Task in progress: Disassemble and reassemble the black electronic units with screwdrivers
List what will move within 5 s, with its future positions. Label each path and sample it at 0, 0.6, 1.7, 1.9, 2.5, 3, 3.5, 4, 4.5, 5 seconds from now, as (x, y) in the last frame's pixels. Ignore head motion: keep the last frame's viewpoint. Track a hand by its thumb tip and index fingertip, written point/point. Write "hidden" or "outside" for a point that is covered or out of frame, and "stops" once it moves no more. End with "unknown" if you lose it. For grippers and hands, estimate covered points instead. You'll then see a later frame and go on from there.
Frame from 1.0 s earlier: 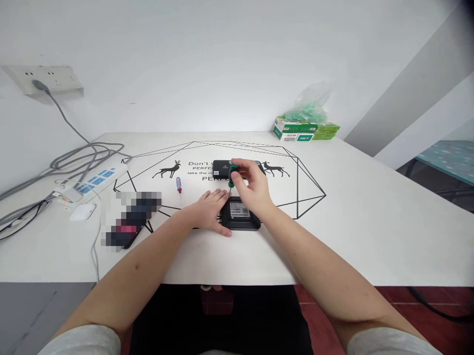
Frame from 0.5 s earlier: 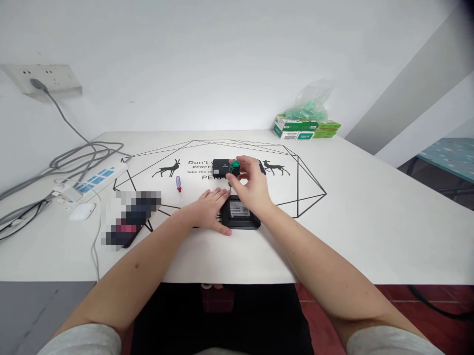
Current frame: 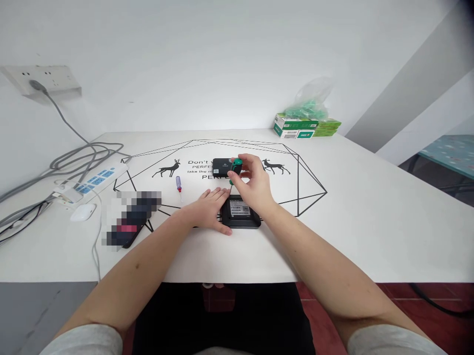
right hand: (229, 173)/(237, 158) (232, 175)/(234, 158) (241, 175)/(231, 165) (228, 176)/(235, 165) (243, 173)/(228, 166) (227, 176)/(237, 160) stops

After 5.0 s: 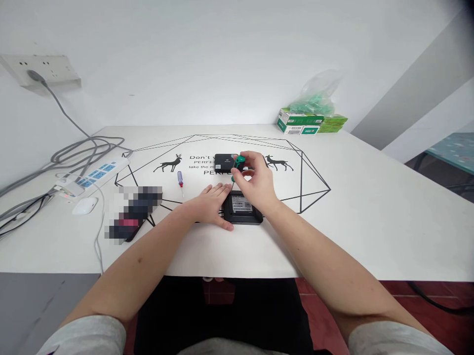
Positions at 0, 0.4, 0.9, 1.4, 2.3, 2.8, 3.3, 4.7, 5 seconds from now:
right hand: (234, 170)/(239, 155) (238, 171)/(233, 153) (244, 168)/(231, 156) (233, 172)/(237, 155) (231, 171)/(237, 159) (239, 172)/(236, 152) (245, 170)/(233, 157) (230, 172)/(235, 157) (235, 173)/(237, 154)

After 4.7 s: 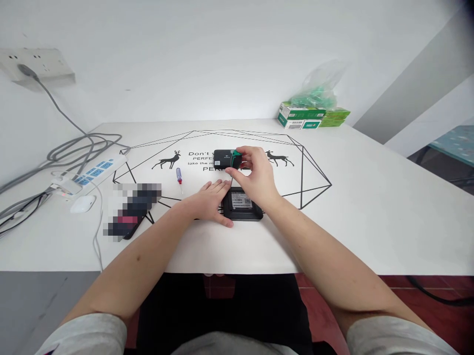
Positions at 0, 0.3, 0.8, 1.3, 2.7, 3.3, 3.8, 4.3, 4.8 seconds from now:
green and black screwdriver: (235, 166) (235, 166) (235, 168) (236, 166) (236, 165) (235, 166) (235, 166) (237, 165) (268, 161)
right hand: (229, 168)/(235, 152) (235, 169)/(236, 149) (245, 167)/(230, 153) (232, 167)/(240, 150) (233, 168)/(235, 149) (234, 168)/(236, 150) (234, 168)/(235, 150) (235, 167)/(237, 149) (260, 167)/(284, 140)

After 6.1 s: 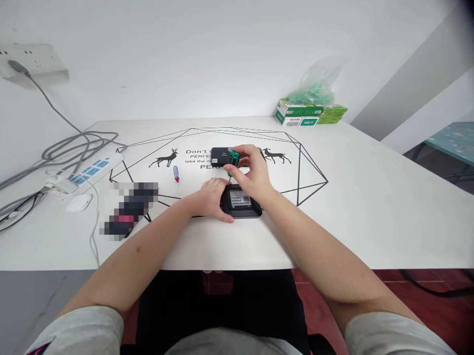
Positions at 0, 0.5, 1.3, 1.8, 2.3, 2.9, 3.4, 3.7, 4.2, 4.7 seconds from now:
right hand: (226, 167)/(232, 151) (239, 160)/(228, 151) (232, 162)/(228, 149) (227, 165)/(231, 154) (237, 157)/(229, 147) (226, 165)/(231, 147) (223, 165)/(226, 146) (233, 163)/(229, 143) (232, 164)/(233, 140) (232, 164)/(229, 142)

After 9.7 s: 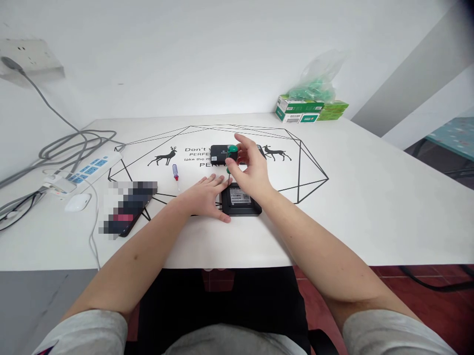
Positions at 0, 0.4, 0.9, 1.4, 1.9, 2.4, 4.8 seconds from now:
right hand: (228, 160)/(230, 139) (225, 161)/(229, 143) (228, 161)/(229, 141) (228, 161)/(228, 138) (225, 162)/(229, 139) (226, 160)/(235, 137) (221, 168)/(223, 156)

